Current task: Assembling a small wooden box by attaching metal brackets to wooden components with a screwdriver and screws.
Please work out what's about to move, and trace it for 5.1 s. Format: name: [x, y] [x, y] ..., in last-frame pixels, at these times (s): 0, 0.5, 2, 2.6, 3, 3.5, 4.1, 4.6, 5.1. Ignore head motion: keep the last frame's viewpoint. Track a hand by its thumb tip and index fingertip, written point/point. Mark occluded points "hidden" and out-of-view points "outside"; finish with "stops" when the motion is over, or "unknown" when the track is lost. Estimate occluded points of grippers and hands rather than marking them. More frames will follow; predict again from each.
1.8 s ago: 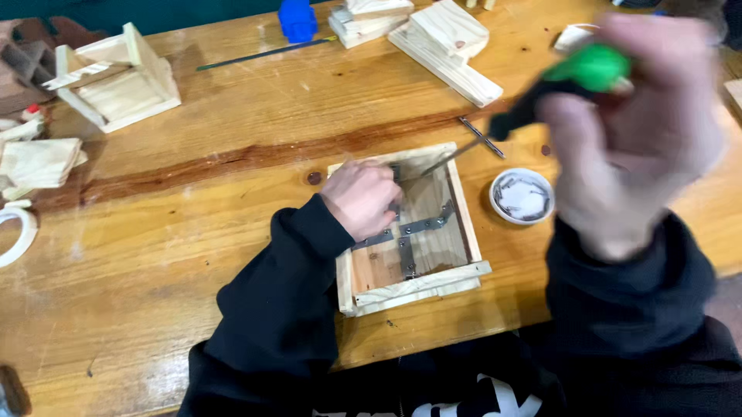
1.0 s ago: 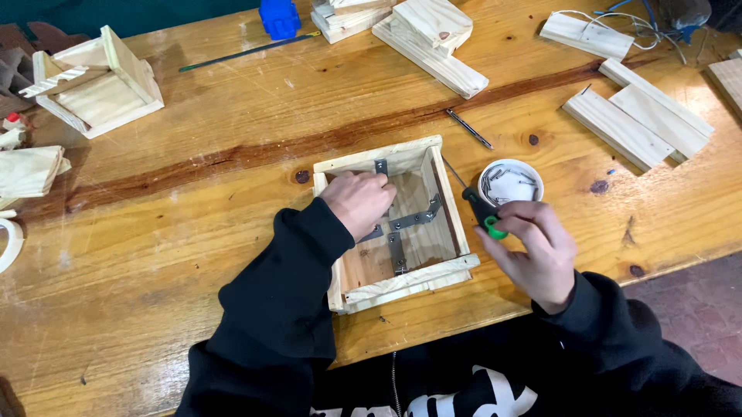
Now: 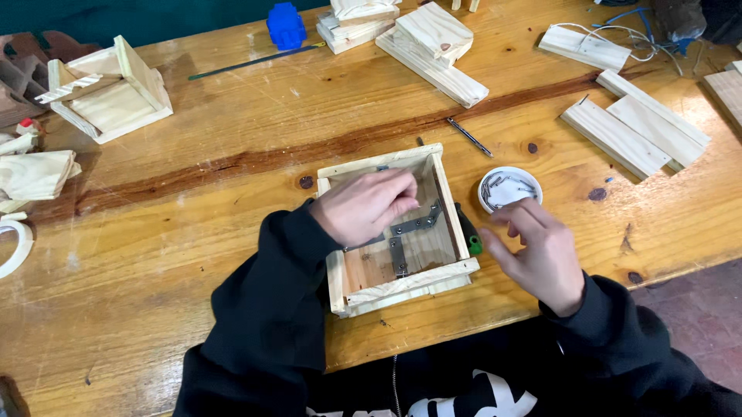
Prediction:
wooden box with metal brackets: [395, 233] [395, 233] [393, 227] [401, 245] [401, 245] [399, 247] [395, 257] [395, 257] [389, 250]
wooden side panel: [381, 163] [381, 163] [383, 164] [383, 179] [386, 180] [375, 182] [345, 149] [328, 185] [323, 166]
metal L-bracket: [386, 177] [386, 177] [386, 189] [387, 204] [392, 205] [392, 204] [365, 186] [359, 208] [347, 191]
small metal screw: hidden hidden [387, 180] [387, 196] [391, 197] [389, 195] [365, 170] [354, 195] [344, 181]
small metal screw: [385, 170] [385, 170] [384, 169] [386, 184] [390, 185] [388, 180] [376, 158] [361, 182] [337, 155]
left hand: [411, 199]/[404, 200] [453, 234]/[449, 224] [343, 182]/[327, 158] [337, 212]/[334, 178] [337, 204]/[338, 177] [328, 193]/[328, 180] [329, 195]/[290, 155] [323, 193]/[304, 177] [294, 177]/[285, 165]
right hand: [484, 230]/[493, 222] [466, 231]/[463, 232] [450, 210]/[452, 187] [458, 232]/[454, 188] [465, 205]/[467, 181] [388, 187]/[377, 169] [374, 165]/[368, 133] [358, 187]/[350, 159] [409, 305]/[423, 284]

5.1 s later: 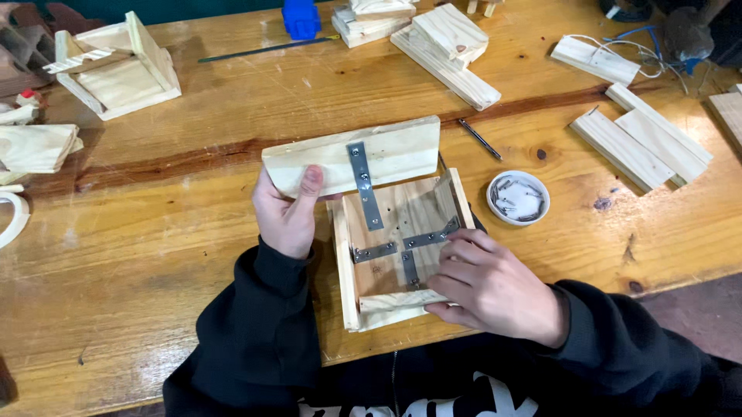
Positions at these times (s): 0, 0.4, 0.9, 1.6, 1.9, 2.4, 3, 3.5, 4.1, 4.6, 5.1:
green and black screwdriver: [474, 218] [474, 218] [474, 218] [474, 218] [474, 218] [474, 218] [468, 205] [499, 190] [458, 234] [450, 240] [447, 238]
wooden box with metal brackets: [405, 249] [393, 220] [362, 137] [369, 122] stops
wooden side panel: [352, 159] [343, 152] [341, 157] [363, 172] [386, 188] [398, 218] [377, 187] [355, 170] [346, 164] stops
metal L-bracket: [365, 186] [355, 181] [356, 187] [370, 197] [388, 210] [403, 244] [387, 211] [373, 188] [363, 184] stops
small metal screw: [364, 176] [354, 170] [354, 177] [368, 188] [388, 201] [399, 234] [379, 205] [364, 185] [354, 182] stops
small metal screw: [356, 151] [342, 145] [341, 151] [363, 163] [386, 177] [392, 224] [366, 202] [343, 193] hidden hidden hidden
left hand: [316, 169]/[306, 156] [300, 161]/[298, 156] [297, 168]/[294, 164] [322, 178]/[320, 172] [346, 189]/[342, 184] [397, 237]/[382, 202] [370, 212]/[349, 200] [351, 195]/[332, 192] [344, 193]/[324, 185] [342, 193]/[327, 174] [347, 194]/[333, 184]
right hand: [423, 305]/[437, 285] [417, 254]/[427, 241] [388, 182]/[404, 161] [436, 120]/[424, 112] [440, 191]/[440, 142] [436, 203]/[428, 184] [454, 227]/[475, 207] [501, 216]/[502, 188] [471, 252]/[464, 234] [468, 254]/[456, 240] [464, 252]/[453, 236]

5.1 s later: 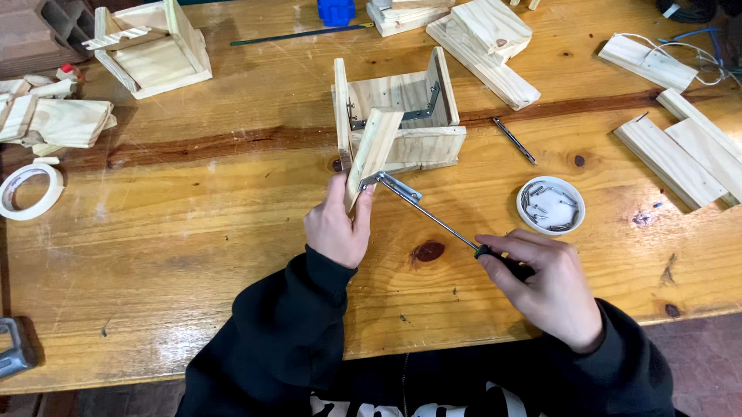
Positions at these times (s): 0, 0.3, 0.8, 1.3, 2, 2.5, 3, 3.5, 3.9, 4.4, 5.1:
left hand: [369, 189]/[355, 177] [372, 196]/[358, 189] [370, 199]/[358, 187] [371, 197]/[358, 190] [368, 195]/[354, 190] stops
right hand: [486, 258]/[475, 241] [489, 256]/[483, 245] [491, 256]/[496, 236] [491, 259]/[501, 241] [485, 261]/[494, 233] [486, 260]/[493, 237] [485, 265]/[493, 235] [487, 263]/[492, 235] [494, 257]/[497, 238] [490, 258]/[497, 236] [479, 269]/[486, 238]

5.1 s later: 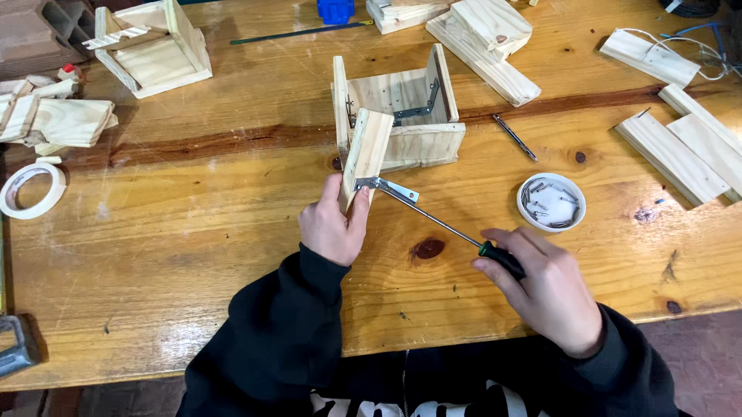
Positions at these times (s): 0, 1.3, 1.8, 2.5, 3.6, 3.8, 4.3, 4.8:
green and black screwdriver: [477, 243] [506, 207] [495, 214] [493, 212] [493, 212] [493, 212] [494, 218] [508, 225]
wooden side panel: [365, 162] [379, 176] [399, 188] [458, 203] [412, 192] [411, 192] [395, 181] [381, 166]
metal L-bracket: [384, 184] [397, 189] [415, 203] [452, 224] [434, 208] [432, 207] [417, 197] [400, 184]
small metal screw: [376, 184] [391, 188] [409, 201] [461, 222] hidden hidden hidden hidden
small metal screw: hidden [365, 188] [382, 202] [439, 230] [400, 212] [399, 211] [384, 202] [371, 190]
left hand: [363, 190]/[352, 191] [374, 194]/[366, 188] [391, 207]/[383, 201] [445, 232]/[437, 217] [409, 213]/[400, 203] [406, 213]/[398, 203] [392, 204]/[381, 194] [376, 194]/[364, 186]
right hand: [478, 266]/[484, 235] [505, 217]/[513, 206] [494, 229]/[502, 218] [463, 229]/[465, 227] [541, 208]/[544, 203] [548, 211]/[553, 205] [489, 236]/[499, 216] [513, 244]/[509, 225]

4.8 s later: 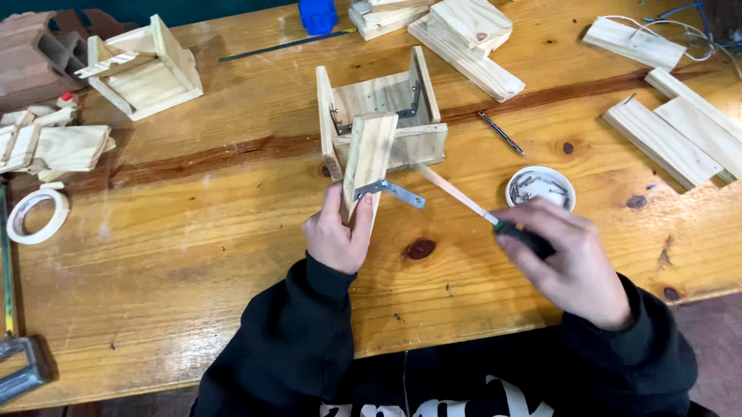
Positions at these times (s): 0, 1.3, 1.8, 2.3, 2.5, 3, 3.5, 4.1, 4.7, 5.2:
green and black screwdriver: [493, 220] [479, 239] [479, 235] [471, 236] [469, 235] [473, 237] stops
metal L-bracket: [387, 186] [385, 186] [384, 188] [380, 187] [380, 186] [381, 187] [381, 192] [381, 195] stops
right hand: [499, 239]/[494, 220] [495, 253]/[486, 233] [495, 248]/[493, 230] [479, 258]/[484, 220] [488, 246]/[486, 233] [492, 247]/[491, 234] [498, 244]/[489, 231] [496, 247]/[492, 235] [483, 257]/[488, 222] [490, 250]/[496, 237]

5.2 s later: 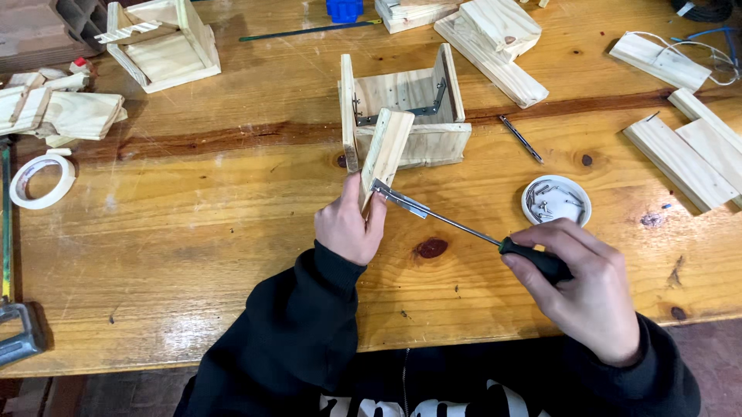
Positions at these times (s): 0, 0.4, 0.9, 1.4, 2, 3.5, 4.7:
green and black screwdriver: [494, 242] [494, 242] [494, 240] [492, 240] [517, 203] [506, 206] [506, 206]
wooden side panel: [385, 159] [385, 159] [384, 158] [381, 158] [393, 164] [436, 175] [438, 219]
metal L-bracket: [395, 196] [395, 196] [394, 194] [394, 194] [407, 202] [444, 214] [446, 229]
small metal screw: [378, 189] [378, 190] [377, 189] [376, 188] [390, 197] [469, 229] hidden
left hand: [376, 194]/[365, 180] [376, 195]/[364, 180] [375, 193]/[364, 180] [373, 193]/[363, 181] [387, 200]/[374, 180] [423, 207]/[413, 187] [433, 222]/[432, 215]
right hand: [508, 256]/[515, 244] [508, 254]/[515, 243] [510, 252]/[519, 244] [509, 254]/[515, 242] [523, 218]/[524, 206] [463, 228]/[470, 230] [468, 257]/[463, 250]

